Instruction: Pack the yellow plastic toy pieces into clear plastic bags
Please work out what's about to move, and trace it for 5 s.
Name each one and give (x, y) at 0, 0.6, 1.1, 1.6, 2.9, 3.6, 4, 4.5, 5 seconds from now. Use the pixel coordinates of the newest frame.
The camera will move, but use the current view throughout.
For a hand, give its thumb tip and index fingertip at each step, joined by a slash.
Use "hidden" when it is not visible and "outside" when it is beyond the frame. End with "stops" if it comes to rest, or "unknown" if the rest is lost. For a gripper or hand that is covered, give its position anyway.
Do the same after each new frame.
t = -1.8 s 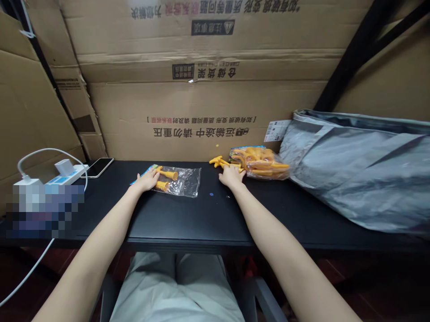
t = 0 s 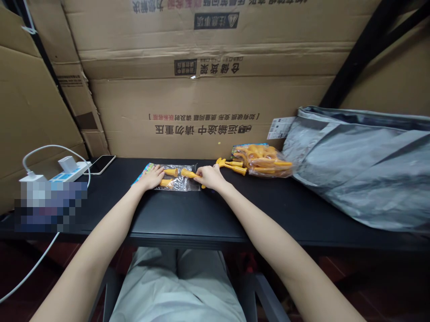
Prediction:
yellow plastic toy piece: (191, 175) (190, 173) (180, 174) (177, 173) (173, 170) (173, 170) (173, 170) hidden hidden
yellow plastic toy piece: (235, 168) (235, 168) (235, 168) (235, 168) (205, 171) (197, 181) (190, 178) (176, 183) (175, 182)
left hand: (163, 171)/(164, 167) (166, 173)/(167, 169) (167, 172)/(160, 164) (168, 173)/(163, 165) (151, 160)/(158, 164) (155, 160)/(165, 168) (154, 160)/(161, 164) (157, 163)/(163, 164) (160, 175)/(159, 169)
right hand: (194, 177)/(197, 178) (192, 175)/(194, 177) (195, 177)/(190, 173) (194, 179)/(185, 172) (209, 174)/(205, 172) (203, 182)/(198, 181) (189, 180)/(186, 176) (186, 179)/(181, 176) (181, 179)/(178, 173)

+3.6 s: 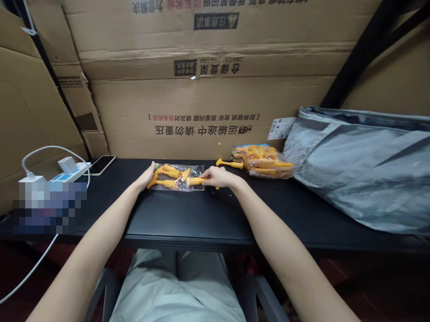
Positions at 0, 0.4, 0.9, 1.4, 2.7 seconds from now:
yellow plastic toy piece: (198, 182) (190, 179) (176, 184) (175, 183) (177, 180)
left hand: (155, 161)/(165, 168) (154, 161)/(161, 165) (157, 164)/(163, 164) (160, 176)/(159, 170) (156, 176)/(158, 170)
right hand: (203, 183)/(198, 182) (189, 181)/(186, 177) (186, 180)/(181, 177) (181, 180)/(178, 174) (189, 175)/(191, 171)

